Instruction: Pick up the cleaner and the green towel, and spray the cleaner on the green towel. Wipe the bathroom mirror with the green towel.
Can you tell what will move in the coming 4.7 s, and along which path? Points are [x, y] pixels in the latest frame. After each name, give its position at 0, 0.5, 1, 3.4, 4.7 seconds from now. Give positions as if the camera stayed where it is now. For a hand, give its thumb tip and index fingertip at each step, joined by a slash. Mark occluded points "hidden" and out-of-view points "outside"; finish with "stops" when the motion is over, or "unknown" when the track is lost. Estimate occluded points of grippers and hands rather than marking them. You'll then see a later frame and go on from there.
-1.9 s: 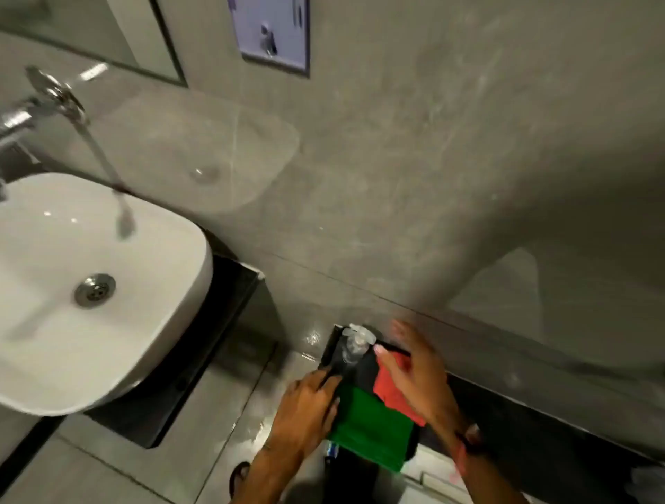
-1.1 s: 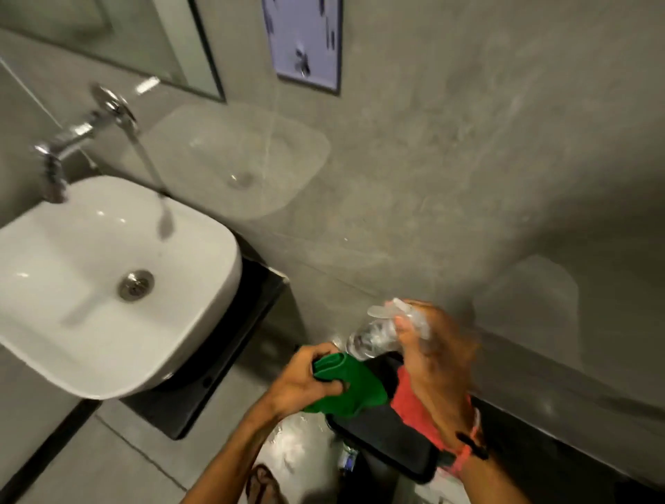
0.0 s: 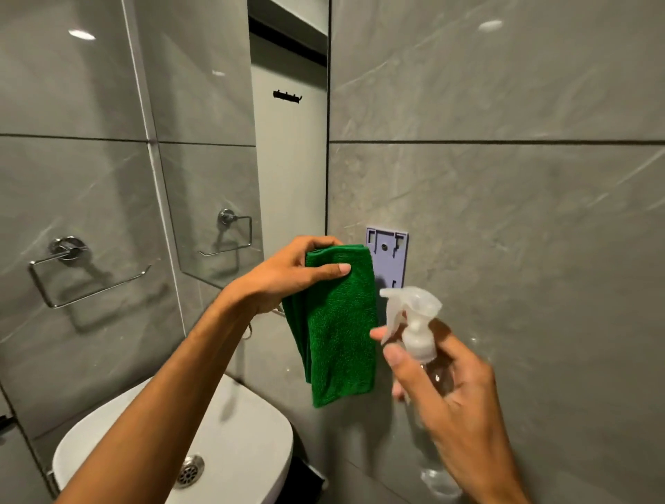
green towel: hidden [340, 312] [347, 309] [265, 7] [261, 258]
clear spray bottle: hidden [452, 346] [443, 396] hidden hidden

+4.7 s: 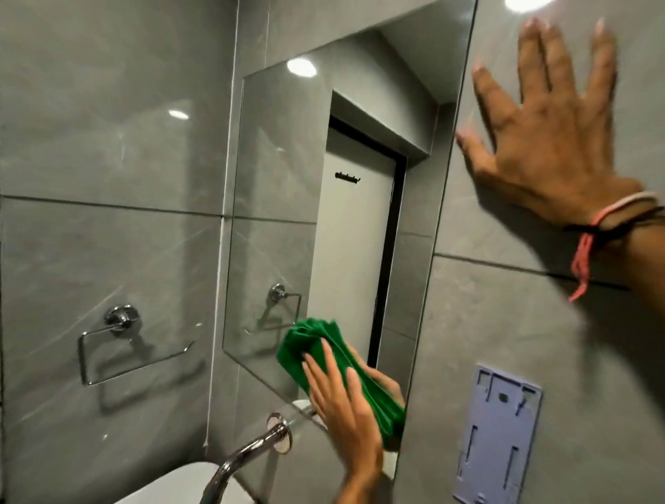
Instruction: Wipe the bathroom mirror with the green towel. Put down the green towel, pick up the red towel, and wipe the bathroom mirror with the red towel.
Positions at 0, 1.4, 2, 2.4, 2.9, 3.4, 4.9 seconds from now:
green towel: [327, 369] outside [660, 88] outside outside outside hidden
red towel: hidden hidden hidden outside outside outside [366, 195]
left hand: [347, 368]/[320, 340] [511, 51]/outside [582, 127]/[548, 97] outside outside outside [366, 149]/[368, 133]
right hand: [464, 129]/[492, 58] outside outside outside unknown

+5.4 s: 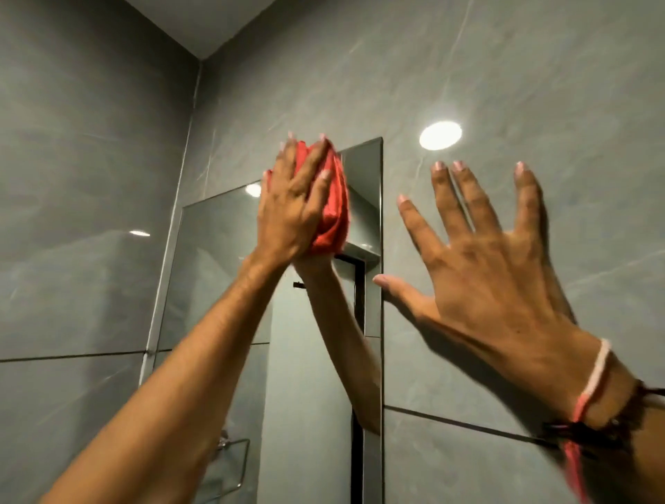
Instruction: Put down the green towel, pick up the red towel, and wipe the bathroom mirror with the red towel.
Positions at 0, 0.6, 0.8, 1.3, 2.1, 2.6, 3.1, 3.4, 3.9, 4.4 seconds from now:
red towel: [320, 200] outside outside [329, 220] [396, 373] outside outside hidden hidden hidden
left hand: [323, 174]/[316, 139] [148, 502]/[133, 478] outside [320, 211]/[316, 167] [379, 365]/[344, 302] unknown
right hand: [382, 274]/[413, 189] [386, 277]/[420, 192] [379, 283]/[413, 199] [438, 284]/[444, 205] [480, 266]/[449, 248] outside unknown

